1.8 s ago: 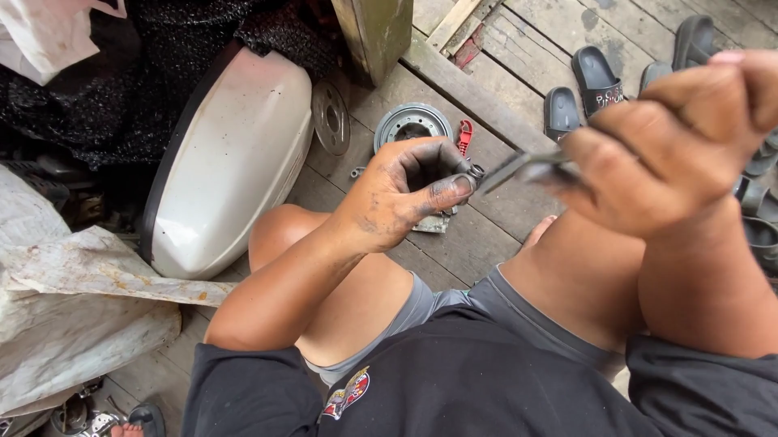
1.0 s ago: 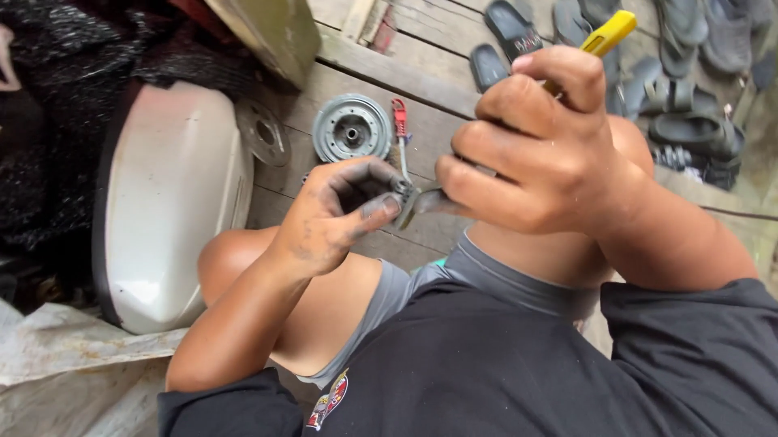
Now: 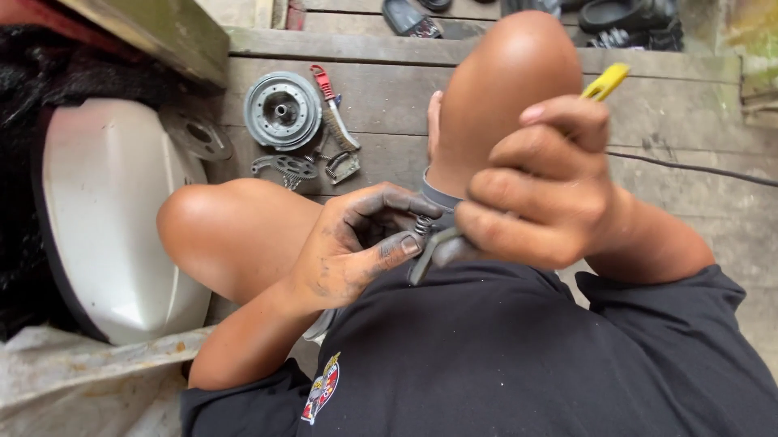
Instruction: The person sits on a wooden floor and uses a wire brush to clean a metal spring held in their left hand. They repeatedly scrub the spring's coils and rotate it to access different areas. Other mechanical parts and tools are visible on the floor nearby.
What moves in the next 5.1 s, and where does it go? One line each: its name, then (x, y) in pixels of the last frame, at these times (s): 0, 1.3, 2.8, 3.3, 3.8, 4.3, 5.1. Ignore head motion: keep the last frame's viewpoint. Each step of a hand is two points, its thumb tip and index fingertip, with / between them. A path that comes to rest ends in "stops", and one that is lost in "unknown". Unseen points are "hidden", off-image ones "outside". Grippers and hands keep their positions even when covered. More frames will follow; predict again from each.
metal coil spring: (421, 228) (324, 133) (318, 133) (314, 128) stops
yellow-handled wire brush: (517, 170) (346, 44) (328, 48) (337, 38) (339, 51) (334, 61) (326, 49)
left hand: (420, 242)/(435, 214) (329, 137)/(330, 133) (318, 136)/(329, 138) (317, 133)/(325, 133) (321, 126)/(327, 127) stops
right hand: (473, 200)/(480, 212) (313, 75)/(340, 96) (301, 97)/(329, 103) (310, 87)/(333, 95) (309, 97)/(333, 105) (303, 100)/(331, 113) (293, 98)/(325, 104)

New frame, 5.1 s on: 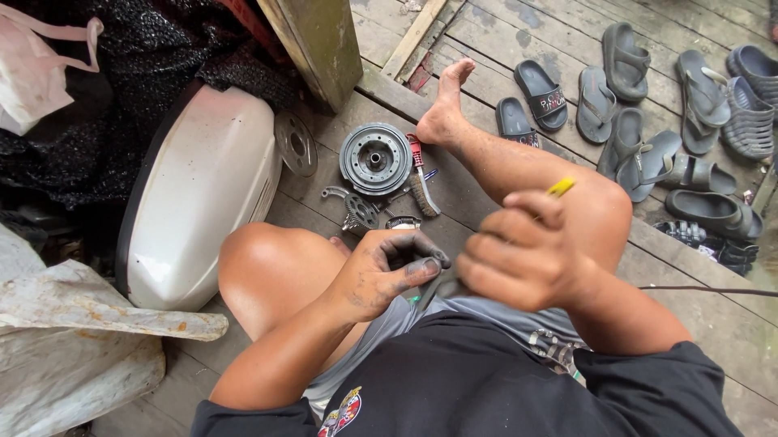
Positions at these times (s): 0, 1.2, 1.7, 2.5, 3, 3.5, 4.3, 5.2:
metal coil spring: (438, 259) (440, 263) (436, 262) (440, 266) (434, 281) (415, 255) (433, 256) (414, 277)
yellow-handled wire brush: (496, 239) (501, 249) (521, 229) (493, 293) (482, 297) (481, 263) (486, 245) (467, 263)
left hand: (439, 265)/(444, 265) (439, 265)/(443, 262) (435, 261)/(442, 262) (436, 295)/(436, 238) (438, 300)/(443, 253) (426, 278)/(412, 237) (434, 271)/(430, 239) (423, 297)/(415, 256)
right hand: (451, 269)/(466, 271) (454, 277)/(469, 280) (499, 259)/(489, 256) (447, 286)/(449, 250) (441, 289)/(432, 280) (470, 303)/(447, 243) (471, 254)/(502, 256) (457, 262)/(441, 249)

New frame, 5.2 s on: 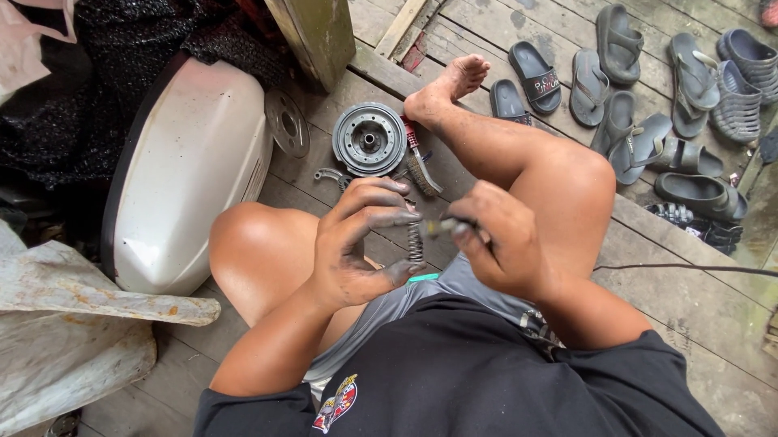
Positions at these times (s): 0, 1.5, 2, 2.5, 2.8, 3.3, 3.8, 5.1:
metal coil spring: (415, 242) (437, 228) (424, 231) (421, 235) (423, 238) (419, 228) (424, 221) (412, 224)
yellow-handled wire brush: (468, 228) (467, 218) (473, 224) (473, 219) (472, 247) (466, 238) (473, 221) (464, 232)
left hand: (423, 262)/(415, 221) (441, 242)/(436, 207) (431, 253)/(423, 212) (426, 244)/(422, 215) (421, 260)/(421, 217) (422, 243)/(424, 206) (420, 244)/(423, 201) (420, 237)/(411, 202)
right hand: (458, 226)/(441, 216) (454, 234)/(430, 226) (462, 222)/(452, 218) (466, 213)/(462, 209) (461, 251)/(448, 233) (461, 243)/(451, 224) (458, 221)/(452, 201) (452, 245)/(440, 229)

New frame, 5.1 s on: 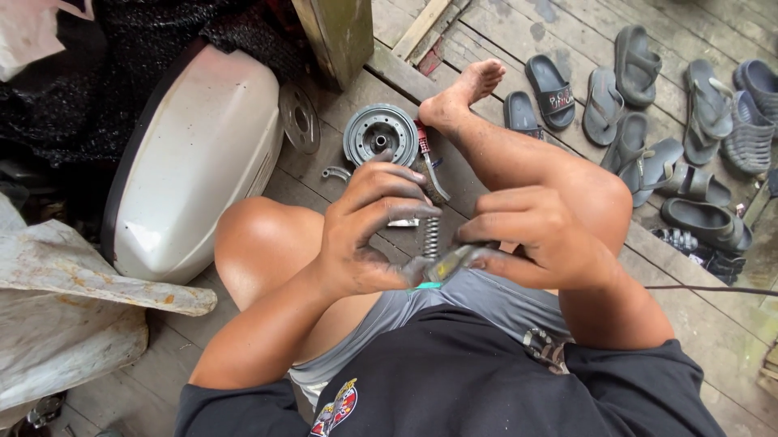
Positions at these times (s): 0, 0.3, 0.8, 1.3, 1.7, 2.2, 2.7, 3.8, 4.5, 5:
metal coil spring: (430, 237) (434, 232) (433, 239) (437, 215) (430, 217) (436, 224) (429, 224) (443, 224) hidden hidden
yellow-handled wire brush: (483, 249) (483, 217) (476, 247) (476, 203) (483, 220) (480, 233) (476, 218) (482, 229) (392, 283) (437, 285)
left hand: (438, 251)/(432, 214) (438, 256)/(435, 205) (422, 258)/(437, 216) (435, 226)/(435, 192) (430, 231)/(430, 195) (428, 243)/(438, 199) (424, 237)/(435, 201) (436, 240)/(444, 201) (386, 245)/(379, 224) (394, 296)/(393, 287)
right hand: (471, 262)/(458, 243) (466, 217)/(483, 212) (449, 255)/(453, 231) (440, 222)/(452, 204) (464, 217)/(463, 217) (467, 219)/(418, 172) (460, 226)/(454, 204) (483, 227)/(462, 227) (377, 301)/(381, 303) (415, 302)/(420, 311)

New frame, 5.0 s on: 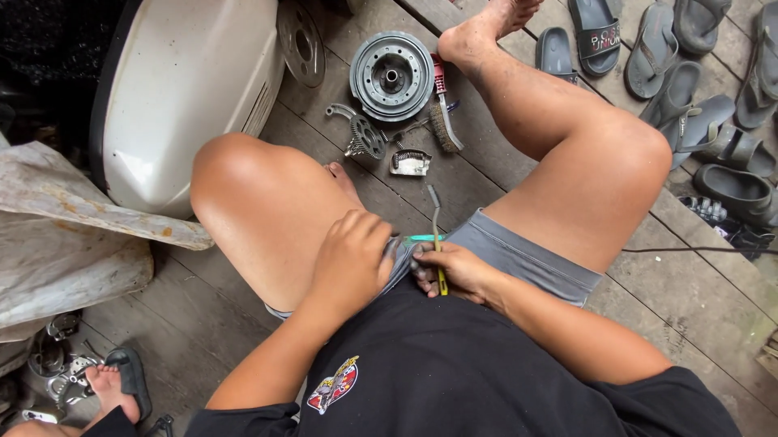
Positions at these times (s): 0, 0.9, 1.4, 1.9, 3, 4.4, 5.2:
metal coil spring: hidden (448, 272) (437, 193) (445, 80) (404, 53) (404, 81) (409, 85)
yellow-handled wire brush: (436, 240) (478, 244) (548, 193) (533, 33) (487, 79) (505, 67) (498, 74)
left hand: (389, 249)/(389, 240) (441, 286)/(436, 272) (434, 227)/(450, 147) (444, 101)/(455, 36) (386, 69)/(412, 22) (412, 106)/(416, 48) (402, 105)/(418, 55)
right hand: (413, 255)/(417, 265) (447, 252)/(447, 265) (517, 202)/(502, 185) (457, 83)/(438, 78) (495, 73)/(490, 56) (512, 54)/(500, 68) (502, 55)/(494, 85)

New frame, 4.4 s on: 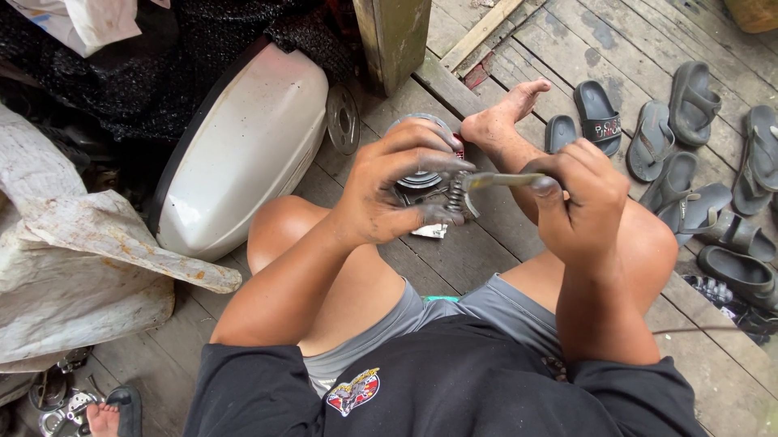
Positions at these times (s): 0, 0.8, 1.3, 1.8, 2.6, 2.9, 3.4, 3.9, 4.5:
metal coil spring: (456, 192) (459, 195) (463, 215) (458, 227) (451, 235) (452, 231) (455, 228) (457, 228) (458, 237)
yellow-handled wire brush: (532, 181) (527, 187) (516, 222) (515, 228) (509, 234) (513, 219) (531, 206) (519, 224) (518, 234)
left hand: (461, 212)/(466, 169) (454, 212)/(466, 171) (446, 238)/(474, 194) (446, 250)/(464, 204) (447, 267)/(453, 212) (452, 265)/(457, 211) (453, 250)/(466, 208) (443, 244)/(467, 207) (454, 264)/(464, 214)
right hand: (541, 177)/(527, 177) (532, 176)/(522, 193) (524, 217)/(525, 220) (514, 230)/(479, 153) (503, 247)/(503, 233) (507, 218)/(517, 221) (529, 195)/(529, 209) (511, 233)/(526, 224) (504, 240)/(517, 233)

